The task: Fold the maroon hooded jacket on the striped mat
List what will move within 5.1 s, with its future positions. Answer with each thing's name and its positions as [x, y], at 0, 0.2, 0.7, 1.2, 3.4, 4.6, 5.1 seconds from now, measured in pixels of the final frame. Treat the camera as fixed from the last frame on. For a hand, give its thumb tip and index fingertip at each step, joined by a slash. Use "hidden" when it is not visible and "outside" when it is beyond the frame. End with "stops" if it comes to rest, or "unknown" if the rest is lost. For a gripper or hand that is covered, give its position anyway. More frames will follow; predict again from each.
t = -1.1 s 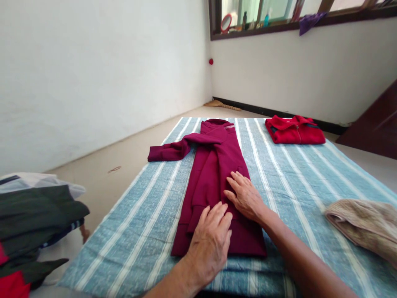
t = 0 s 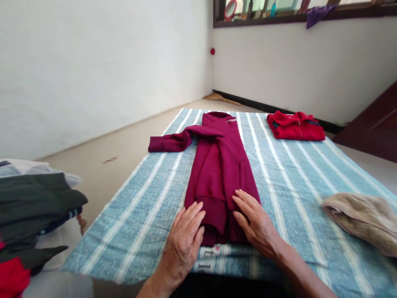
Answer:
maroon hooded jacket: [220, 169] [220, 169] [220, 169] [220, 169] [220, 169] [220, 169] [212, 159]
right hand: [236, 213]/[230, 198] [235, 217]/[230, 202] [235, 216]/[229, 201] [236, 217]/[230, 201] [218, 176]/[223, 165] [221, 173]/[226, 161] [221, 173]/[226, 162]

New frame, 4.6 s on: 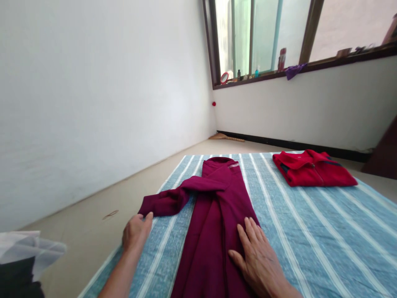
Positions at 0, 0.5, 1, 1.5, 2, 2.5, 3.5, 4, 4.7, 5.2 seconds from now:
maroon hooded jacket: [218, 222] [218, 223] [218, 223] [224, 225] [222, 226] [221, 227] [230, 215] [232, 214] [227, 213] [227, 213]
left hand: [152, 212]/[147, 217] [150, 206]/[147, 205] [155, 187]/[154, 190] [162, 100]/[159, 103] unknown
right hand: [230, 251]/[236, 227] [230, 251]/[237, 228] [231, 250]/[236, 227] [230, 250]/[235, 227] [246, 243]/[234, 225] [244, 240]/[237, 223] [223, 175]/[227, 176] [222, 164]/[223, 166] [223, 180]/[223, 178] [224, 180]/[227, 174]

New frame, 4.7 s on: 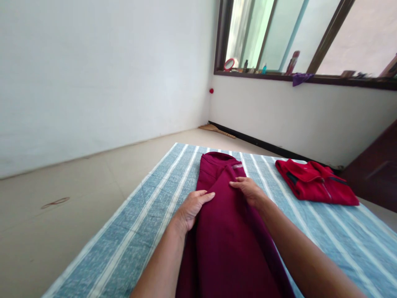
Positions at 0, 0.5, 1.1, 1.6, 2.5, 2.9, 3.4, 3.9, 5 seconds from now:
maroon hooded jacket: [225, 222] [223, 220] [222, 218] [229, 220] [232, 217] [227, 218] [221, 216] [227, 215] [223, 214]
left hand: [218, 196]/[219, 195] [218, 198]/[220, 193] [217, 198]/[222, 191] [225, 212]/[231, 211] [234, 200]/[232, 185] [226, 195]/[230, 187] [216, 201]/[218, 199] [229, 199]/[234, 191] [235, 207]/[231, 192]
right hand: [230, 183]/[229, 180] [231, 183]/[233, 176] [226, 191]/[214, 191] [252, 198]/[255, 198] [243, 194]/[240, 191] [237, 196]/[239, 179] [227, 200]/[225, 188] [230, 199]/[228, 185] [223, 168]/[224, 170]

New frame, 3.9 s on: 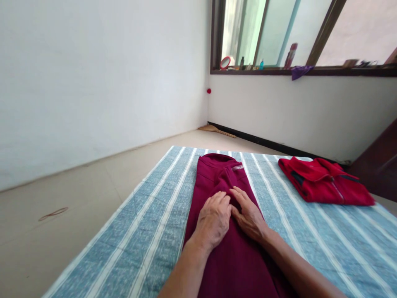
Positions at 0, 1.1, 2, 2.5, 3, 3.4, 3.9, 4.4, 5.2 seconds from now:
maroon hooded jacket: [227, 225] [224, 222] [226, 224] [227, 226] [227, 232] [230, 237] [236, 263] [247, 287] outside
left hand: [229, 207]/[233, 197] [235, 215]/[230, 198] [234, 215]/[229, 197] [231, 212]/[226, 196] [238, 203]/[232, 190] [239, 202]/[233, 189] [245, 202]/[235, 188] outside/[236, 252] outside
right hand: [230, 206]/[228, 191] [222, 171]/[223, 173] [224, 181]/[220, 179] [241, 258]/[237, 225] [240, 261]/[237, 227] [246, 278]/[243, 234] outside/[250, 281] unknown

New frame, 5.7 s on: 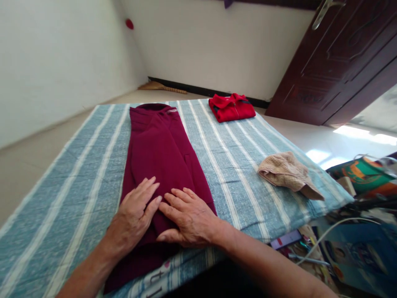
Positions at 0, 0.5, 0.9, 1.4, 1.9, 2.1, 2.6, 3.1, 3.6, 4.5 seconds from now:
left hand: [159, 201]/[160, 185] [156, 206]/[161, 190] [154, 209]/[160, 194] [154, 210]/[160, 196] [154, 211]/[160, 198] [154, 211]/[160, 198] [149, 212]/[153, 196] [178, 175]/[178, 182] [186, 185]/[189, 186] unknown
right hand: [155, 246]/[158, 206] [155, 247]/[156, 208] [156, 251]/[154, 213] [157, 249]/[154, 215] [157, 249]/[153, 217] [158, 249]/[153, 217] [139, 223]/[151, 231] [178, 144]/[178, 147] [178, 152]/[177, 155] [150, 177]/[155, 181]

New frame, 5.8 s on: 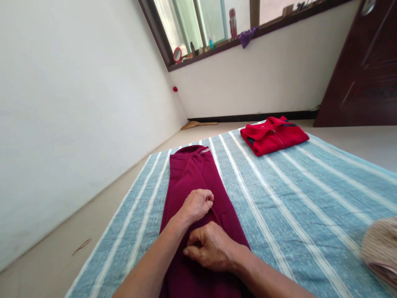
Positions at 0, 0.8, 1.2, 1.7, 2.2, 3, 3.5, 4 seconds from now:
left hand: [208, 203]/[213, 205] [214, 203]/[215, 205] [198, 193]/[200, 198] unknown

